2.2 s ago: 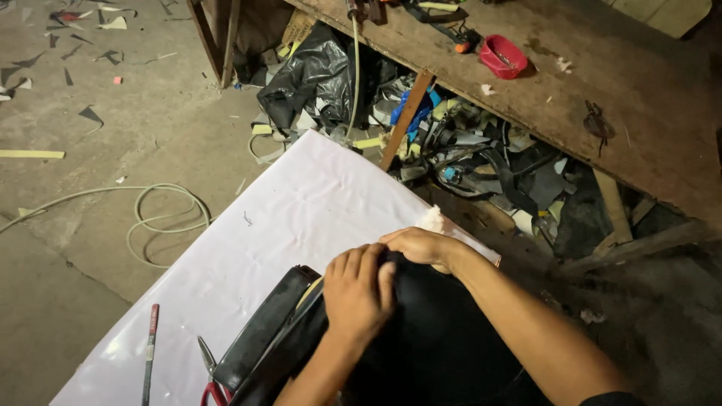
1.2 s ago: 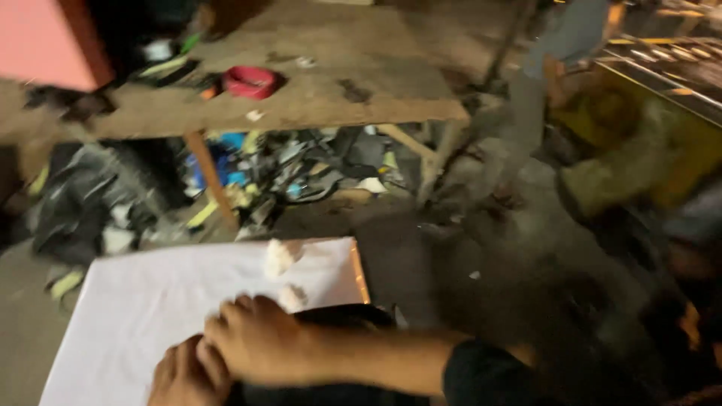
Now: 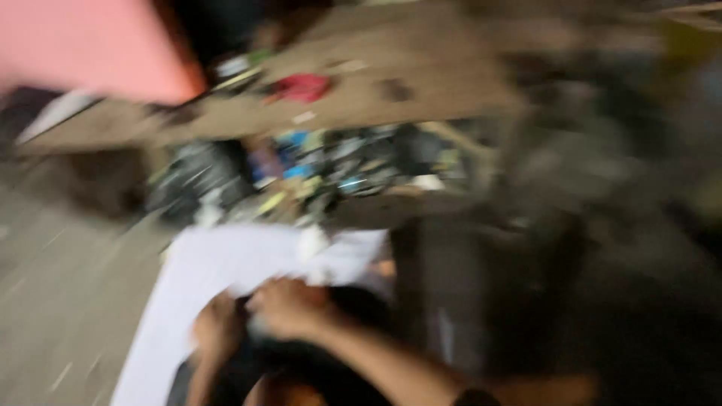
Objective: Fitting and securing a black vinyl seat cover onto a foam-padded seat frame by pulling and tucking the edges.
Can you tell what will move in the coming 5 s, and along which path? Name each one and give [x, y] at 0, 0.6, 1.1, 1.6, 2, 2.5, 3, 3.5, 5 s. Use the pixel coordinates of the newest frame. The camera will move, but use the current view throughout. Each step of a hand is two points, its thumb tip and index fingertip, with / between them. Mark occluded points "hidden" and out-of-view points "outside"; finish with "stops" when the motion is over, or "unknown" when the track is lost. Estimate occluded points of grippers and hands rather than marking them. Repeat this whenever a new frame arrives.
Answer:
seat with black vinyl cover: [299, 359] [290, 391] [304, 390] [311, 388] [307, 384] [302, 387] [305, 388] [302, 394] [310, 383]
left hand: [242, 302]/[235, 308] [268, 306]/[252, 293] [264, 305]/[251, 297] [266, 303]/[251, 298] [264, 306]/[250, 299] [332, 304]/[323, 279] [377, 317]/[363, 296] [379, 310]/[368, 301] [369, 325]/[352, 286]
right hand: [251, 315]/[256, 312] [267, 287]/[267, 288] [367, 313]/[385, 312] [368, 321]/[378, 319] [370, 307]/[379, 316] [374, 297]/[383, 313] [379, 293]/[377, 295] [392, 338]/[404, 347] [389, 301]/[388, 328]

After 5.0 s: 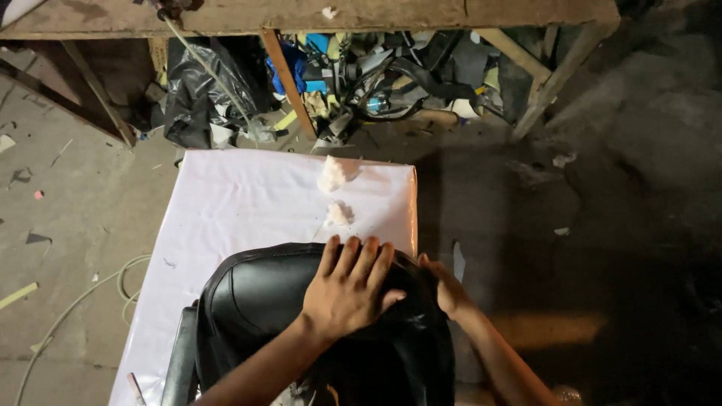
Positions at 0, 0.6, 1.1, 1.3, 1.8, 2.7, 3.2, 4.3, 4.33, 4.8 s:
seat with black vinyl cover: [333, 338] [300, 342] [293, 344] [299, 336] [276, 344] [297, 325] [296, 321] [302, 325] [304, 325] [282, 330]
left hand: [406, 292]/[388, 245] [381, 269]/[376, 235] [241, 278]/[227, 250] [242, 261]/[237, 253] [234, 255]/[227, 238] [296, 257]/[290, 244] [292, 266]/[294, 240] [293, 254]/[293, 250] [296, 258]/[292, 249] [291, 252]/[278, 259]
right hand: [422, 255]/[417, 281] [392, 283]/[401, 255] [364, 280]/[388, 249] [364, 274]/[392, 246] [334, 267]/[322, 247] [320, 234]/[321, 244] [315, 252]/[323, 242] [319, 245]/[323, 250] [322, 244]/[325, 249] [297, 277]/[304, 245]

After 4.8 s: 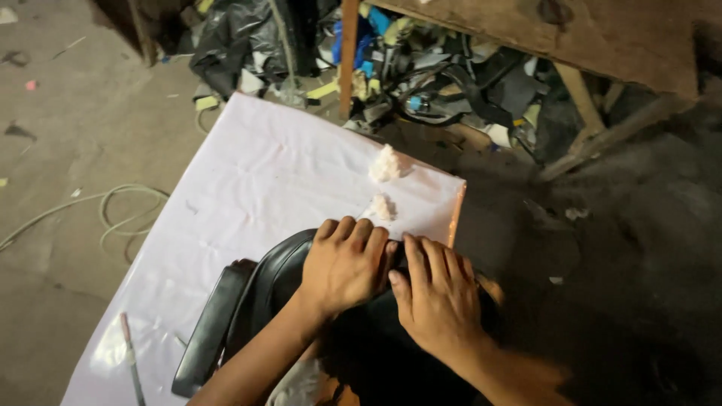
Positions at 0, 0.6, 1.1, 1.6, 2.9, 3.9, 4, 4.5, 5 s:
seat with black vinyl cover: [367, 325] [346, 327] [339, 324] [342, 335] [360, 355] [391, 334] [401, 344] outside outside
left hand: [393, 243]/[373, 246] [311, 233]/[306, 229] [312, 216]/[315, 246] [306, 226]/[304, 230] outside outside outside outside outside
right hand: [394, 272]/[406, 238] [367, 274]/[402, 238] [320, 242]/[328, 220] [316, 229]/[339, 236] [311, 230]/[337, 226] [508, 230]/[516, 234] [530, 256]/[541, 269] [566, 366]/[554, 374] [561, 391]/[577, 402]

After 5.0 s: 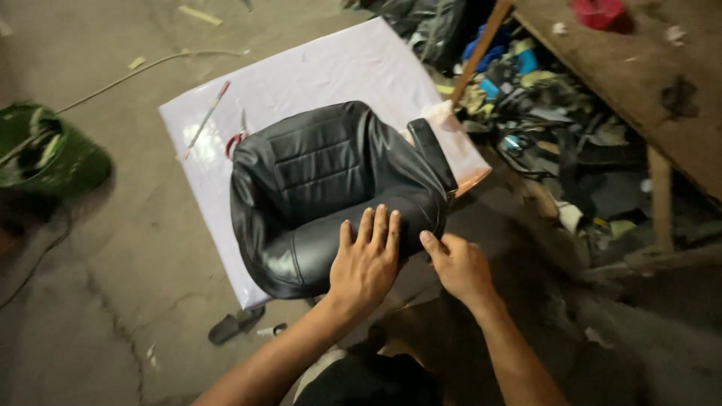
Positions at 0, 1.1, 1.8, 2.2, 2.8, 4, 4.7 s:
seat with black vinyl cover: [338, 201] [309, 198] [256, 209] [206, 217] [203, 225] [234, 184] [191, 174]
left hand: [400, 256]/[395, 215] [236, 264]/[236, 265] [202, 229]/[200, 229] [258, 296]/[259, 297] [193, 323]/[200, 323] [221, 251]/[220, 258] [161, 231]/[182, 227]
right hand: [423, 234]/[431, 266] [364, 263]/[346, 227] [272, 268]/[234, 249] [275, 271]/[237, 247] [280, 295]/[241, 256] [275, 268]/[250, 240] [215, 259]/[166, 228]

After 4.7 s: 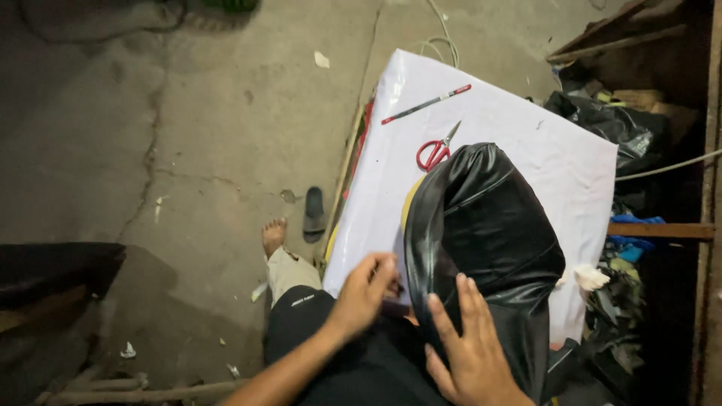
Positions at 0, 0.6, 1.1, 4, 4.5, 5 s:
seat with black vinyl cover: [483, 259] [488, 243] [478, 230] [509, 211] [510, 206] [506, 252]
left hand: [397, 268]/[405, 267] [424, 255]/[408, 248] [432, 285]/[417, 289] unknown
right hand: [429, 347]/[431, 299] [448, 263]/[428, 259] [427, 244]/[409, 240] [404, 235]/[381, 230] [400, 237]/[392, 226] [431, 283]/[432, 235]

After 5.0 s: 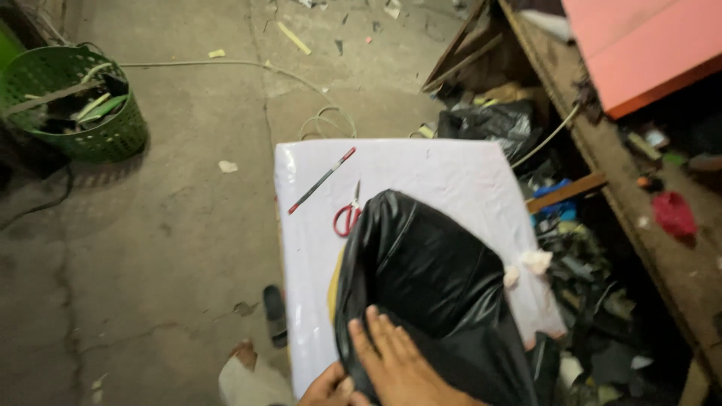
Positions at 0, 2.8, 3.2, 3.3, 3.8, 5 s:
seat with black vinyl cover: [429, 310] hidden [494, 376] [473, 360] [467, 338] [469, 354]

